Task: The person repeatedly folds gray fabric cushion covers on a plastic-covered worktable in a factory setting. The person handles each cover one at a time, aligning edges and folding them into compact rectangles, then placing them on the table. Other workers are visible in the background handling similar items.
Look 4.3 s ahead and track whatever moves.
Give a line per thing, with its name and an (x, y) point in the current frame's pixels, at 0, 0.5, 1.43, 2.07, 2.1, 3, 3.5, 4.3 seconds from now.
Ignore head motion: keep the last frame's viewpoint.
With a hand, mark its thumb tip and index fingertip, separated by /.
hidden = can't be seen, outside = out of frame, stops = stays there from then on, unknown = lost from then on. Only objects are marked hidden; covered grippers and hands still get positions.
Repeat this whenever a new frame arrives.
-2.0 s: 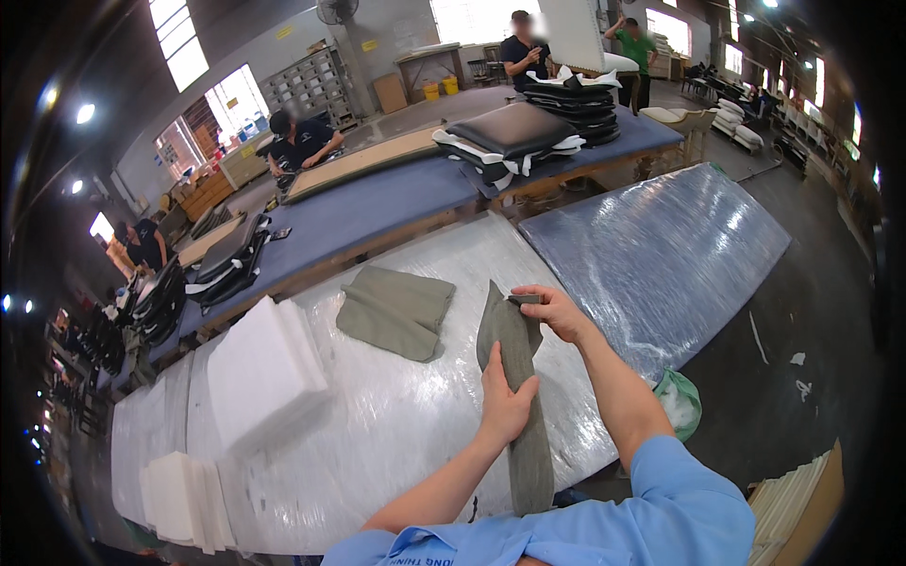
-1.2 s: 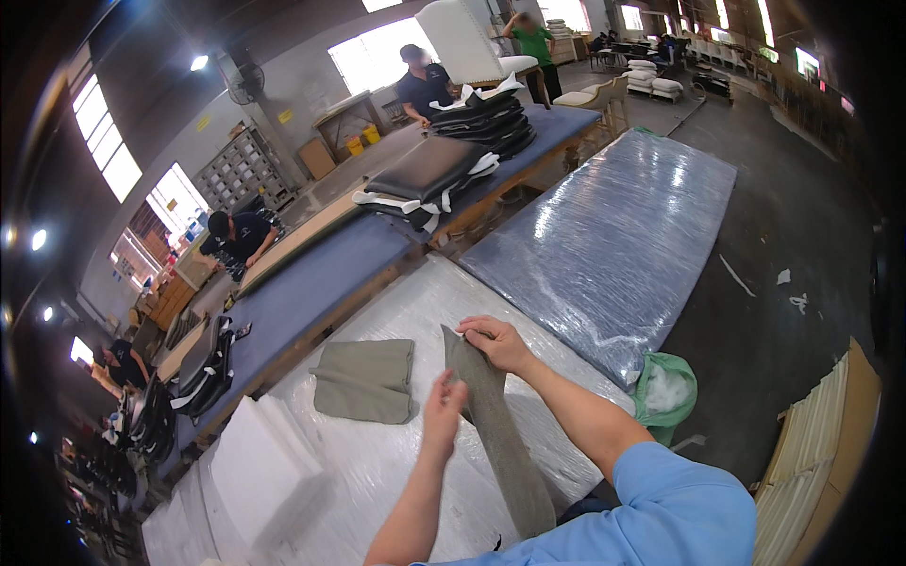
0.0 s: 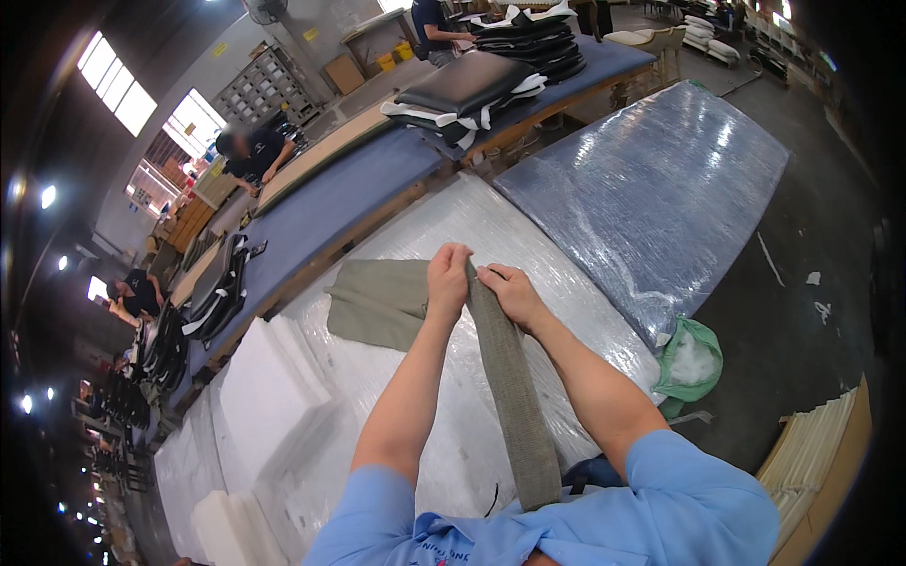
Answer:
gray-green fabric-covered cushion: (512, 385) (518, 391) (516, 378) (526, 383) (518, 381) (503, 410) (493, 411) (473, 388)
left hand: (461, 243)/(469, 251) (460, 213)/(469, 225) (467, 263)/(497, 274) (490, 283)/(496, 291) (481, 285)/(488, 292) (426, 454)/(449, 445) (450, 463)/(469, 462) (492, 493)/(467, 436)
right hand: (479, 268)/(473, 286) (485, 270)/(484, 287) (477, 235)/(487, 254) (438, 258)/(447, 261) (431, 261)/(442, 265) (577, 279)/(541, 295) (551, 277)/(510, 302) (478, 420)/(476, 422)

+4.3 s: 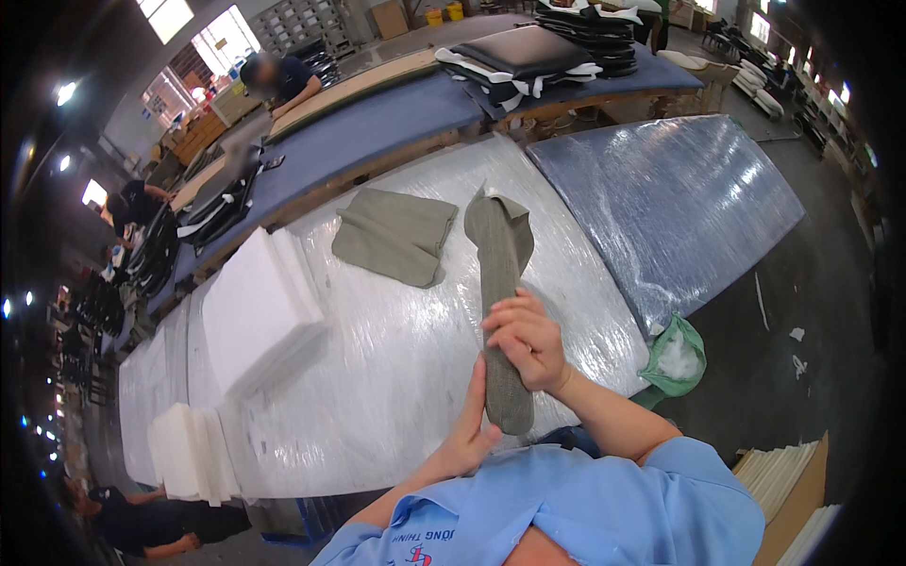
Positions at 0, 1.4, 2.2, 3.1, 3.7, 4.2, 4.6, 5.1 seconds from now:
gray-green fabric-covered cushion: (503, 311) (514, 311) (525, 328) (534, 290) (529, 365) (549, 377) (551, 369) (533, 398)
left hand: (501, 424)/(483, 363) (517, 199)/(520, 210) (514, 200)/(517, 210) (516, 424)/(495, 376) (478, 410)/(475, 360) (554, 396)/(557, 347) (553, 396)/(554, 353) (462, 415)/(461, 403)
right hand: (504, 342)/(499, 346) (523, 176)/(522, 193) (502, 173)/(514, 187) (542, 362)/(534, 345) (642, 306)/(606, 314) (638, 328)/(601, 333) (620, 336)/(589, 345) (607, 354)/(589, 359)

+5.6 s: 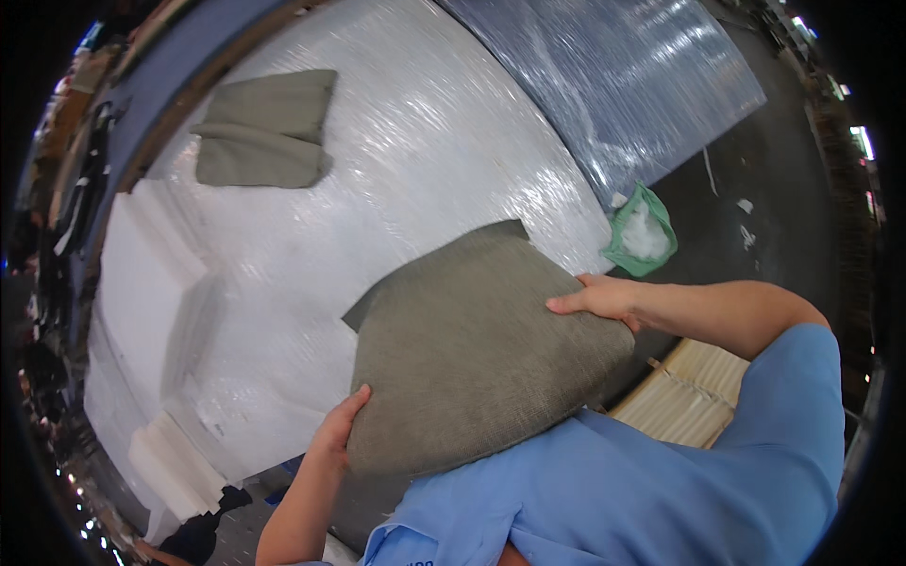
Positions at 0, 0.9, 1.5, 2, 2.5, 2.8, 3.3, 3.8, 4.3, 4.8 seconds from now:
gray-green fabric-covered cushion: (478, 354) (462, 343) (463, 331) (486, 317) (546, 298) (568, 294) (534, 309) (475, 325) (484, 316) (474, 312)
left hand: (366, 387)/(383, 397) (353, 330)/(375, 342) (282, 399)/(311, 372) (401, 366)/(377, 324) (573, 308)/(563, 241) (594, 307)/(604, 247) (591, 281)/(594, 254) (593, 265)/(590, 262) (613, 288)/(611, 306) (600, 265)/(607, 295)
right hand: (549, 304)/(570, 295) (523, 226)/(516, 247) (620, 220)/(564, 227) (617, 221)/(554, 207) (611, 244)/(558, 231) (601, 239)/(553, 231) (581, 229)/(544, 228) (562, 223)/(533, 226) (547, 261)/(530, 281) (509, 263)/(522, 283)

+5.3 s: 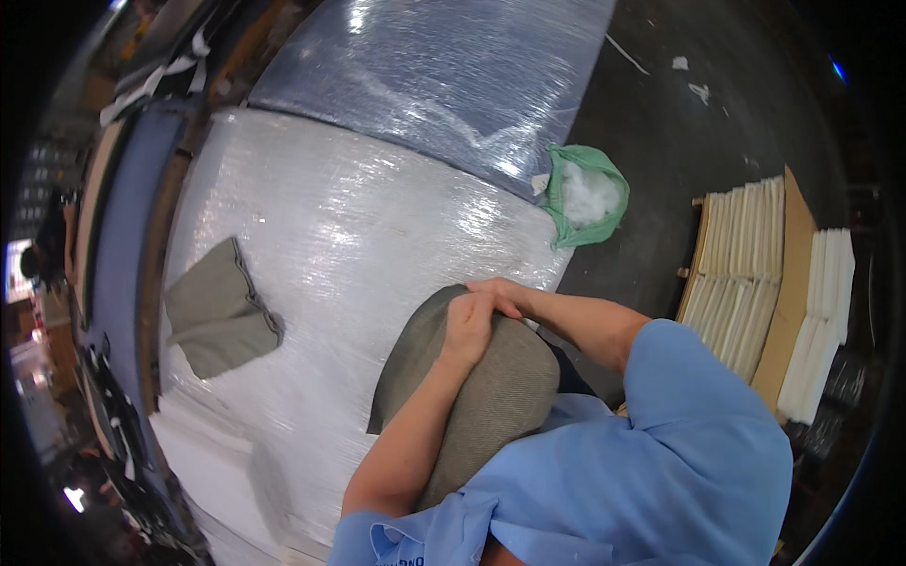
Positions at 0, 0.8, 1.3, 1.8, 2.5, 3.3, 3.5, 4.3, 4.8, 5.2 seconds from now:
gray-green fabric-covered cushion: (470, 393) (479, 403) (458, 400) (412, 414) (430, 432) (464, 418) (475, 410) (494, 397) (457, 382) (393, 373)
left hand: (489, 287)/(515, 313) (502, 312)/(501, 301) (472, 282)/(471, 290) (328, 486)/(356, 468) (366, 512)/(371, 482) (406, 469)/(418, 463) (408, 456)/(426, 459) (391, 418)/(412, 428) (370, 401)/(366, 395) (373, 366)/(387, 338)
right hand: (467, 285)/(472, 305) (561, 321)/(504, 343) (502, 294)/(477, 312) (472, 288)/(466, 277) (509, 248)/(492, 276) (509, 320)/(536, 317) (502, 319)/(543, 318) (467, 281)/(490, 284) (467, 288)/(452, 248) (340, 394)/(313, 272)

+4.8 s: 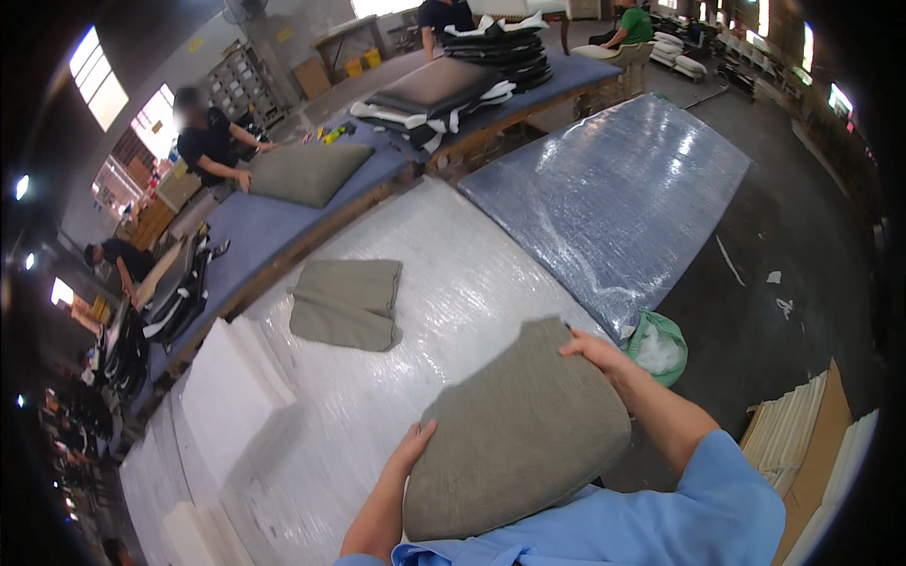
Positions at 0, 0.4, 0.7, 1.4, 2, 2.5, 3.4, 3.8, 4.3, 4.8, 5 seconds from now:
gray-green fabric-covered cushion: (512, 433) (493, 375) (489, 389) (513, 373) (512, 369) (518, 363) (506, 365) (501, 371) (504, 359) (508, 356) (511, 359)
left hand: (437, 418)/(426, 423) (474, 375)/(483, 376) (475, 402)/(458, 364) (531, 400)/(492, 352) (485, 272)/(475, 263) (480, 254)/(488, 251) (495, 204)/(484, 230) (498, 196)/(479, 220) (472, 215)/(497, 238) (511, 251)/(509, 262) (528, 257)/(515, 258)
right hand: (560, 351)/(556, 335) (486, 333)/(508, 272) (458, 346)/(480, 290) (504, 267)/(517, 235) (503, 249)/(500, 256) (514, 245)/(505, 254) (487, 251)/(481, 269) (488, 248)/(481, 265) (521, 264)/(520, 251) (499, 220)/(515, 242) (499, 226)/(513, 240)

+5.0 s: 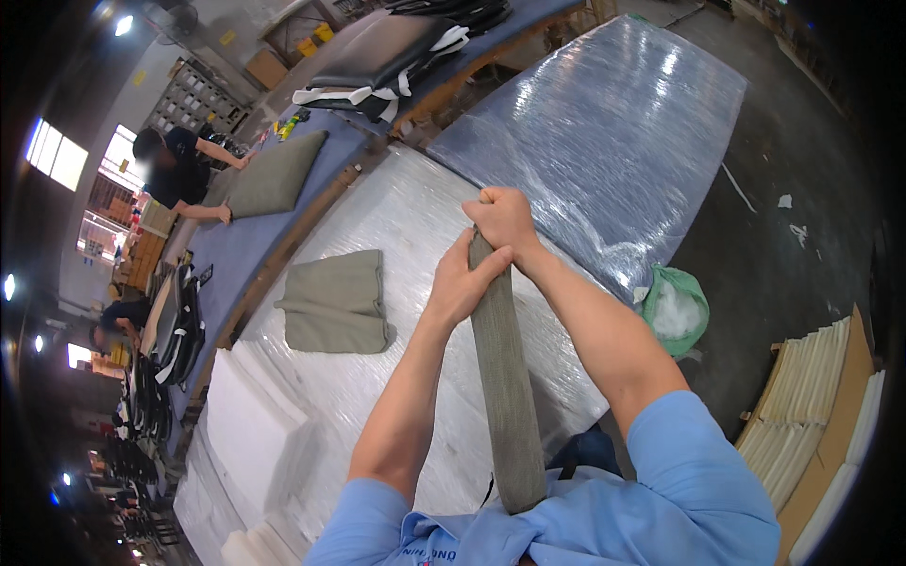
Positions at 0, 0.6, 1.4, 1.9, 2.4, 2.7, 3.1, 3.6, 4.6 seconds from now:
gray-green fabric-covered cushion: (505, 371) (498, 371) (499, 367) (502, 351) (508, 364) (499, 368) (446, 391) (486, 396) (435, 391)
left hand: (507, 250)/(495, 246) (447, 243)/(462, 241) (442, 178)/(446, 202) (441, 178)/(467, 202) (502, 242)/(494, 253) (478, 240)/(472, 247) (347, 304)/(358, 302) (402, 432)/(427, 419) (415, 432)/(409, 378)
right hand: (469, 207)/(489, 221) (472, 204)/(481, 223) (471, 230)/(470, 254) (488, 211)/(484, 220) (463, 196)/(491, 222) (441, 200)/(464, 217) (574, 368)/(582, 376) (551, 310)/(561, 290) (474, 422)/(457, 360)

